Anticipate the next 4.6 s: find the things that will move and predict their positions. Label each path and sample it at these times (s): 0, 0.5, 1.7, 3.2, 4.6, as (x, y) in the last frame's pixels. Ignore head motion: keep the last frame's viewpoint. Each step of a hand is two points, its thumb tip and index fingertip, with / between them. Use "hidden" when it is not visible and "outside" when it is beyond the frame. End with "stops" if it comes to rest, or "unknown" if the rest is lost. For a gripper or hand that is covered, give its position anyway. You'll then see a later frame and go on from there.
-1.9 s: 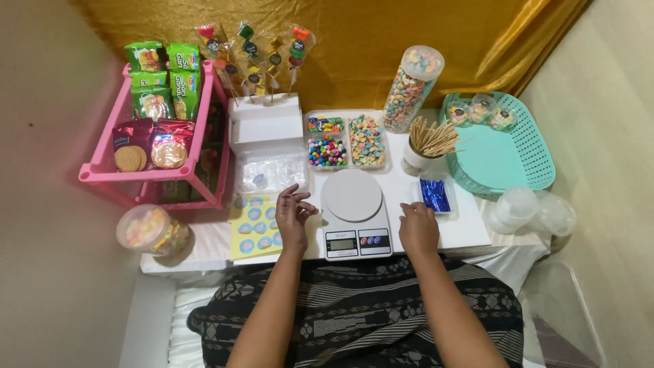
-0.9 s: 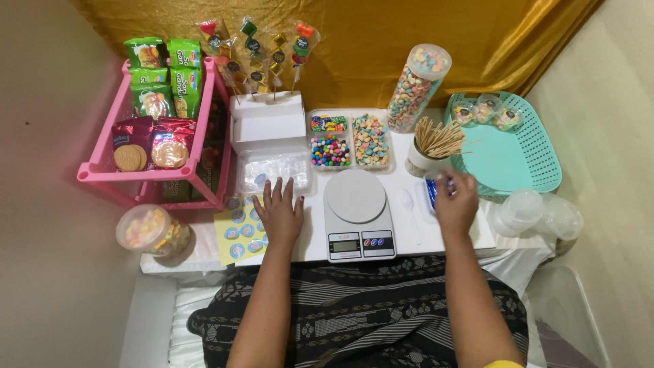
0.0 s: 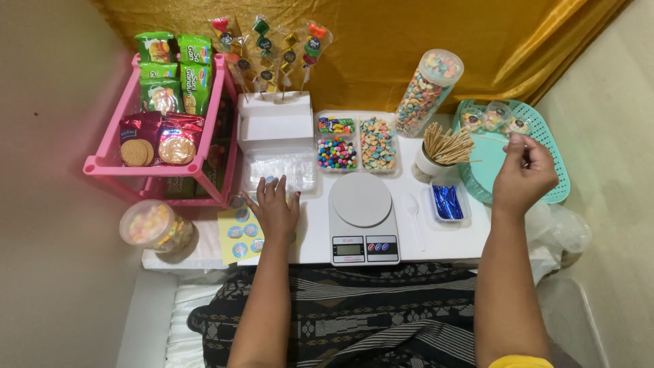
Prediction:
wooden skewer: (493, 146) (453, 156) (415, 182) (356, 208) (378, 180)
left hand: (296, 193)/(283, 178) (280, 187)/(279, 178) (255, 196)/(253, 187) (335, 185)/(336, 178) (343, 136)/(339, 126)
right hand: (517, 136)/(515, 138) (473, 158)/(468, 157) (420, 183)/(416, 186) (370, 226)/(366, 217) (385, 192)/(380, 185)

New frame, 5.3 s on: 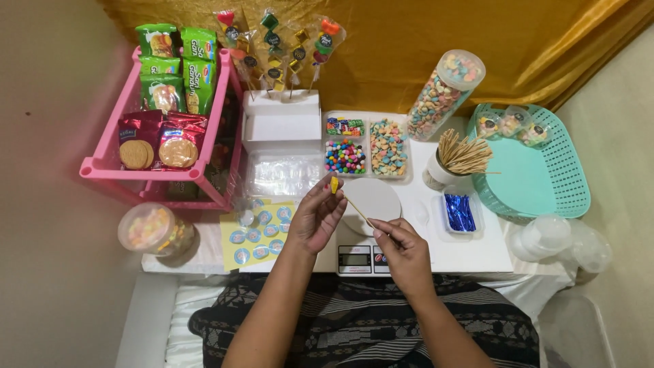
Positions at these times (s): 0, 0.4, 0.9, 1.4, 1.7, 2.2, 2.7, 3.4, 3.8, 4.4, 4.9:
yellow square candy: (334, 184) (338, 185) (341, 195) (345, 196) (346, 198) (344, 201) (346, 198) (349, 200) (352, 202) (353, 202) (358, 206)
left hand: (327, 187)/(331, 174) (333, 192)/(334, 178) (342, 199)/(336, 184) (344, 198)/(342, 198) (345, 197)/(345, 202) (344, 199)/(344, 205) (342, 197)/(343, 199) (349, 200)/(350, 205) (353, 202)/(352, 207) (349, 198)/(353, 204) (357, 203)/(358, 210)
right hand: (373, 233)/(368, 218) (374, 233)/(369, 220) (368, 232)/(364, 222) (367, 233)/(363, 223) (364, 235)/(360, 224) (361, 238)/(358, 227) (363, 234)/(359, 224) (363, 233)/(359, 222) (364, 230)/(362, 220) stops

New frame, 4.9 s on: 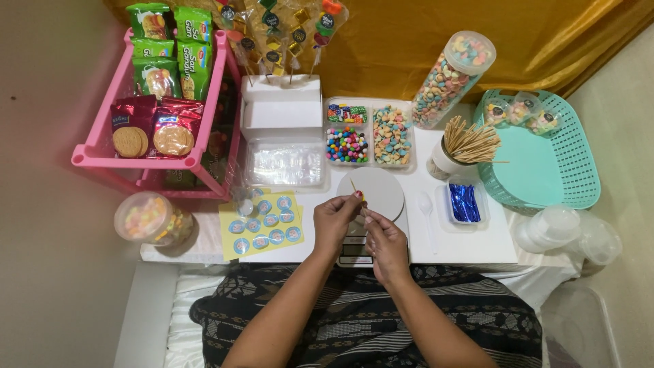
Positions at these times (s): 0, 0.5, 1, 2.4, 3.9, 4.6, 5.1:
wooden skewer: (360, 199) (360, 200) (360, 200) (379, 190) (360, 197) (352, 221) (350, 221)
yellow square candy: (360, 196) (362, 196) (362, 197) (377, 184) (358, 190) (349, 215) (346, 216)
left hand: (359, 194)/(361, 200) (359, 193)/(361, 197) (359, 196)/(362, 199) (336, 117)/(331, 118) (337, 190)/(333, 179) (326, 191)/(328, 181) (328, 192)/(329, 180)
right hand: (367, 220)/(366, 209) (368, 220)/(366, 209) (368, 219)/(365, 209) (383, 208)/(379, 199) (370, 215)/(365, 203) (362, 237)/(358, 226) (361, 239)/(357, 228)

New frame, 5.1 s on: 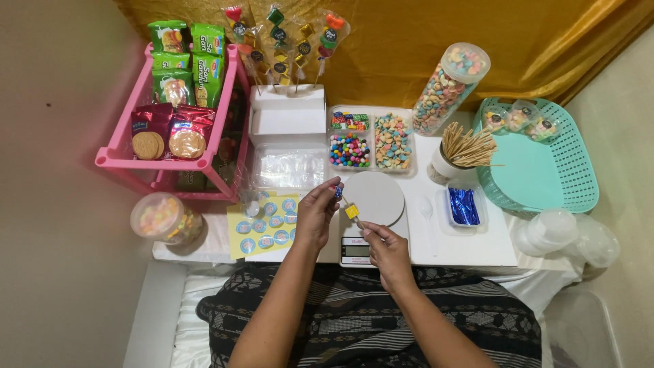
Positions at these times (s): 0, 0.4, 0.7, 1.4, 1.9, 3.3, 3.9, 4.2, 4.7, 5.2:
blue wrapped candy: (338, 191) (336, 189) (337, 190) (342, 195) (351, 200) (349, 201) (334, 192) stops
left hand: (334, 189)/(336, 178) (330, 187)/(330, 185) (333, 187)/(332, 187) (345, 193)/(335, 185) (355, 199)/(345, 191) (348, 200)/(346, 198) (331, 192)/(330, 192) (331, 192)/(331, 192) (334, 194)/(334, 194) (335, 195)/(336, 197)

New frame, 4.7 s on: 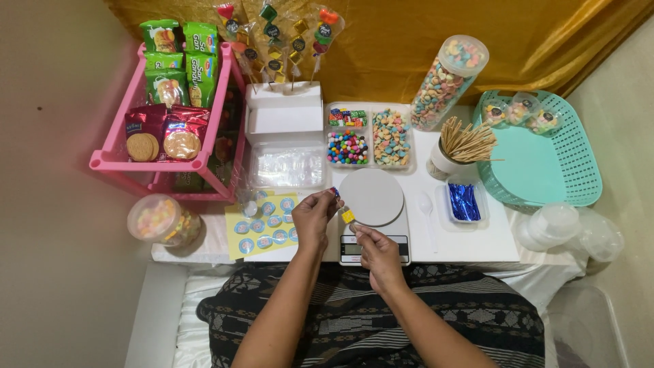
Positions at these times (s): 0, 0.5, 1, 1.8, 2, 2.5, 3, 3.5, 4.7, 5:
blue wrapped candy: (335, 193) (336, 193) (336, 193) (338, 194) (338, 194) (335, 193) (318, 188) (332, 192) (346, 200) (348, 197)
left hand: (332, 193)/(333, 193) (334, 194)/(335, 196) (334, 193)/(336, 198) (336, 195)/(337, 197) (336, 195)/(337, 197) (331, 192)/(333, 194) (315, 186)/(316, 189) (329, 191)/(331, 195) (345, 201)/(345, 204) (358, 206)/(348, 201)

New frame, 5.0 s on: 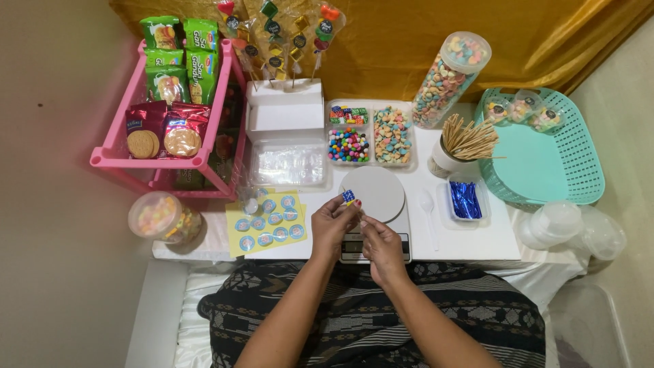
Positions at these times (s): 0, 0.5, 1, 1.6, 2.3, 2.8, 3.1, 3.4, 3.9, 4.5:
left hand: (359, 204)/(348, 199) (358, 202)/(343, 196) (350, 198)/(347, 198) (351, 200)/(348, 199) (352, 200)/(350, 201) (357, 199)/(349, 196) (362, 201)/(351, 197) (362, 199)/(354, 195) (368, 206)/(363, 195) (363, 207)/(364, 204)

